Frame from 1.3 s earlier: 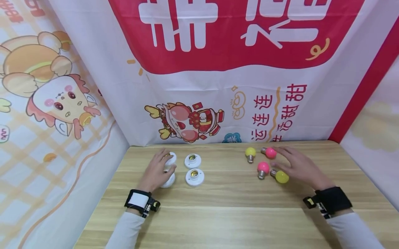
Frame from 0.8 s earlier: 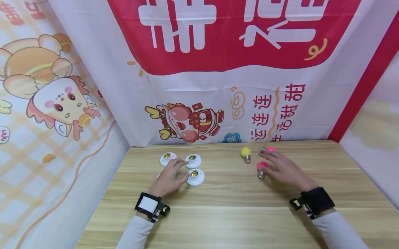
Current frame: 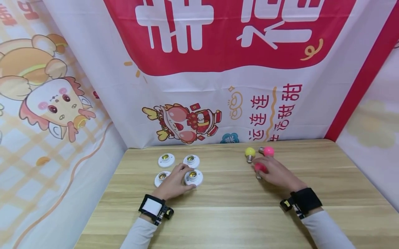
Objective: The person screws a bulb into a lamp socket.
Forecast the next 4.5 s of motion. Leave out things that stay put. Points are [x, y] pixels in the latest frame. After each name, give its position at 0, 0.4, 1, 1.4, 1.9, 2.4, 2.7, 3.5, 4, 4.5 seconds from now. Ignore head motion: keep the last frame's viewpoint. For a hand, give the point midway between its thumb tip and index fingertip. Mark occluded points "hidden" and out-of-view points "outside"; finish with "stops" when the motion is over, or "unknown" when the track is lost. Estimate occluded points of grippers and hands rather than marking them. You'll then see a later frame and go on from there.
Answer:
white round lamp socket: [194, 178] [192, 180] [193, 179] [194, 180] [194, 179] [197, 180] [199, 181] [204, 181] [210, 183] [212, 183]
pink light bulb: [260, 168] [258, 168] [258, 167] [259, 165] [258, 162] [256, 160] [253, 160] [248, 161] [244, 163] [239, 165]
left hand: [193, 178] [192, 180] [192, 179] [194, 179] [194, 179] [196, 180] [198, 181] [203, 181] [209, 184] [212, 183]
right hand: [251, 166] [251, 166] [251, 164] [253, 163] [251, 159] [247, 161] [245, 160] [241, 161] [237, 164] [232, 166]

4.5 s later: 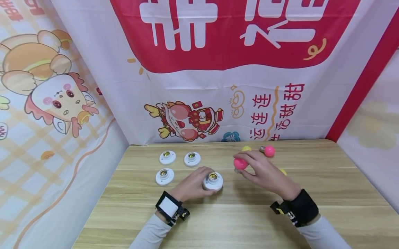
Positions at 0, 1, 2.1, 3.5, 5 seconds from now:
white round lamp socket: [213, 181] [223, 184] [228, 189] stops
pink light bulb: [241, 163] [233, 169] [230, 178] stops
left hand: [213, 181] [222, 184] [231, 184] stops
right hand: [233, 164] [226, 171] [225, 178] stops

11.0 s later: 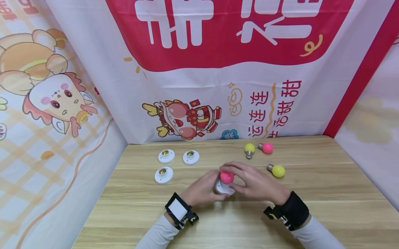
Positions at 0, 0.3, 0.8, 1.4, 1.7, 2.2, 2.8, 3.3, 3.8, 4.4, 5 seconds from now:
white round lamp socket: [225, 187] [226, 187] [226, 186] [226, 184] [226, 184] [226, 183] [226, 184] [227, 183] [233, 183] [244, 184] [252, 183]
pink light bulb: [227, 177] [227, 177] [228, 175] [228, 173] [228, 173] [228, 172] [227, 173] [229, 174] [235, 173] [246, 175] [254, 174]
left hand: [225, 182] [226, 181] [226, 181] [227, 181] [227, 180] [228, 179] [227, 179] [227, 180] [226, 181] [222, 180] [215, 181]
right hand: [222, 178] [221, 178] [222, 177] [222, 175] [222, 175] [221, 174] [221, 174] [222, 175] [228, 174] [239, 176] [246, 175]

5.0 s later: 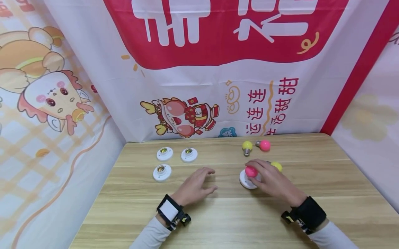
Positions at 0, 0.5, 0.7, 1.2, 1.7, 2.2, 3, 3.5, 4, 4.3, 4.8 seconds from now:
white round lamp socket: [249, 180] [254, 178] [255, 177] stops
pink light bulb: [251, 171] [257, 169] [259, 169] stops
left hand: [213, 179] [207, 178] [206, 178] [205, 178] [205, 178] [198, 174] [170, 168] [164, 168] [162, 171] [162, 172] [163, 174]
right hand: [244, 172] [249, 170] [251, 169] [253, 168] [256, 166] [264, 162] [268, 165] stops

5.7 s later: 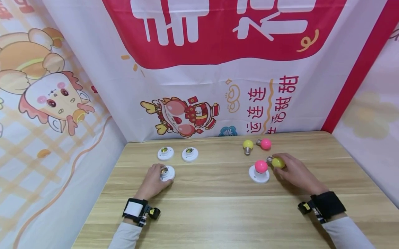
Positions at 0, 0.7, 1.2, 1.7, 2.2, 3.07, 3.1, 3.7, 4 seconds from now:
white round lamp socket: [166, 173] [172, 174] [176, 174] [180, 174] [184, 176] [189, 177] [189, 177] [193, 177] [195, 178]
yellow light bulb: [277, 162] [277, 161] [276, 159] [275, 158] [274, 156] [270, 156] [270, 156] [267, 156] [264, 157]
left hand: [165, 173] [171, 175] [175, 175] [179, 174] [183, 175] [189, 176] [189, 176] [192, 177] [194, 177]
right hand: [270, 162] [270, 160] [269, 158] [268, 157] [268, 156] [263, 156] [263, 156] [260, 156] [258, 156]

